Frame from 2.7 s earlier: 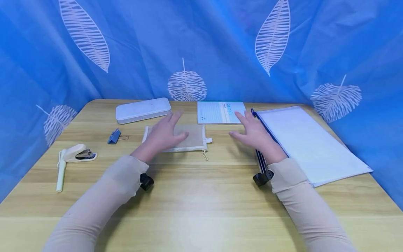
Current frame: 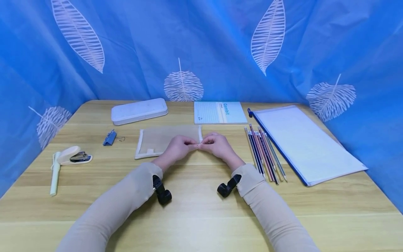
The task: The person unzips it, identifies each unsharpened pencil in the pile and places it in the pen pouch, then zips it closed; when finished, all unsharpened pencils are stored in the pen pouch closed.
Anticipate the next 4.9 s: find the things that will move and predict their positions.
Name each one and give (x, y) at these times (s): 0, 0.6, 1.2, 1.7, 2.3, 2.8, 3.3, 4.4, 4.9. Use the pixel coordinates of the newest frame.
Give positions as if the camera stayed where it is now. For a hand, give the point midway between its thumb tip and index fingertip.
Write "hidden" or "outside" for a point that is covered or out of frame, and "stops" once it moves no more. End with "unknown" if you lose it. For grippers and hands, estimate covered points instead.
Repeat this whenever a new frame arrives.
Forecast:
left hand: (198, 146) (189, 148) (170, 151) (145, 151) (135, 146) (166, 142) (166, 141) (162, 136) (162, 136)
right hand: (199, 146) (199, 149) (201, 149) (204, 148) (206, 148) (206, 149) (206, 149) (268, 147) (267, 147)

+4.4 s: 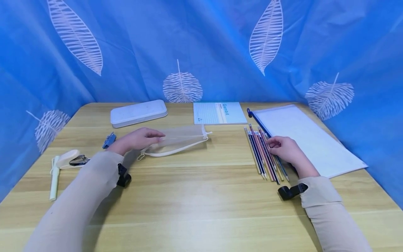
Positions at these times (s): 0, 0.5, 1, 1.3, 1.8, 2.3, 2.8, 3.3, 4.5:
translucent mesh zipper pen pouch: (175, 139) (175, 139) (176, 140) (178, 140) (183, 140) (191, 138) (192, 142) (194, 144) (190, 145)
yellow unsharpened pencil: (271, 155) (273, 156) (273, 155) (265, 145) (222, 138) (205, 136) (196, 141) (200, 143) hidden
left hand: (162, 137) (162, 137) (164, 138) (166, 139) (170, 138) (176, 139) (181, 142) (184, 143) (177, 144)
right hand: (269, 147) (267, 147) (271, 144) (270, 138) (229, 133) (211, 132) (198, 138) (199, 143) (253, 144)

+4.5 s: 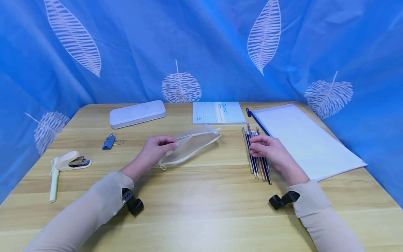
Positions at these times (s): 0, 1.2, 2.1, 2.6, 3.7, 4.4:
black unsharpened pencil: (264, 160) (268, 158) (270, 157) (259, 145) (197, 145) (197, 139)
right hand: (251, 143) (264, 150) (269, 149) (261, 142) (201, 144) (198, 149)

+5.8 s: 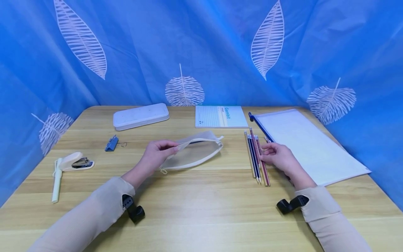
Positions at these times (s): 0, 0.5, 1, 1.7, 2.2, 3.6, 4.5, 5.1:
red unsharpened pencil: (263, 161) (266, 162) (267, 165) (267, 159) (242, 150) (197, 152) (194, 152) (194, 152)
right hand: (262, 152) (264, 155) (265, 158) (266, 151) (245, 146) (197, 154) (219, 152) (257, 148)

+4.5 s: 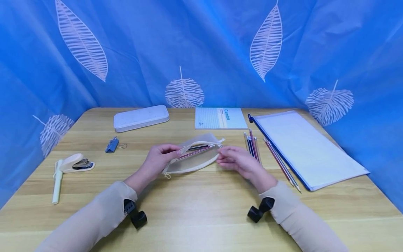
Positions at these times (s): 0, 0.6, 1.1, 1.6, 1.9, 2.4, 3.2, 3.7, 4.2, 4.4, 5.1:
yellow unsharpened pencil: (260, 163) (260, 163) (261, 163) (265, 165) (268, 165) (266, 158) (244, 151) (224, 151) (206, 154) (201, 155) (197, 155)
right hand: (219, 153) (257, 149) (261, 152) (264, 156) (266, 155) (267, 150) (249, 145) (229, 146) (213, 149) (208, 150) (201, 153)

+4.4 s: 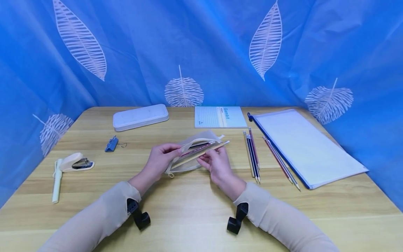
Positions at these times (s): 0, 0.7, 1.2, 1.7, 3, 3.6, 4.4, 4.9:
yellow unsharpened pencil: (248, 155) (248, 155) (248, 155) (248, 155) (252, 156) (253, 155) (252, 151) (244, 147)
right hand: (207, 149) (201, 151) (198, 151) (210, 154) (246, 149) (251, 149) (252, 146) (246, 144)

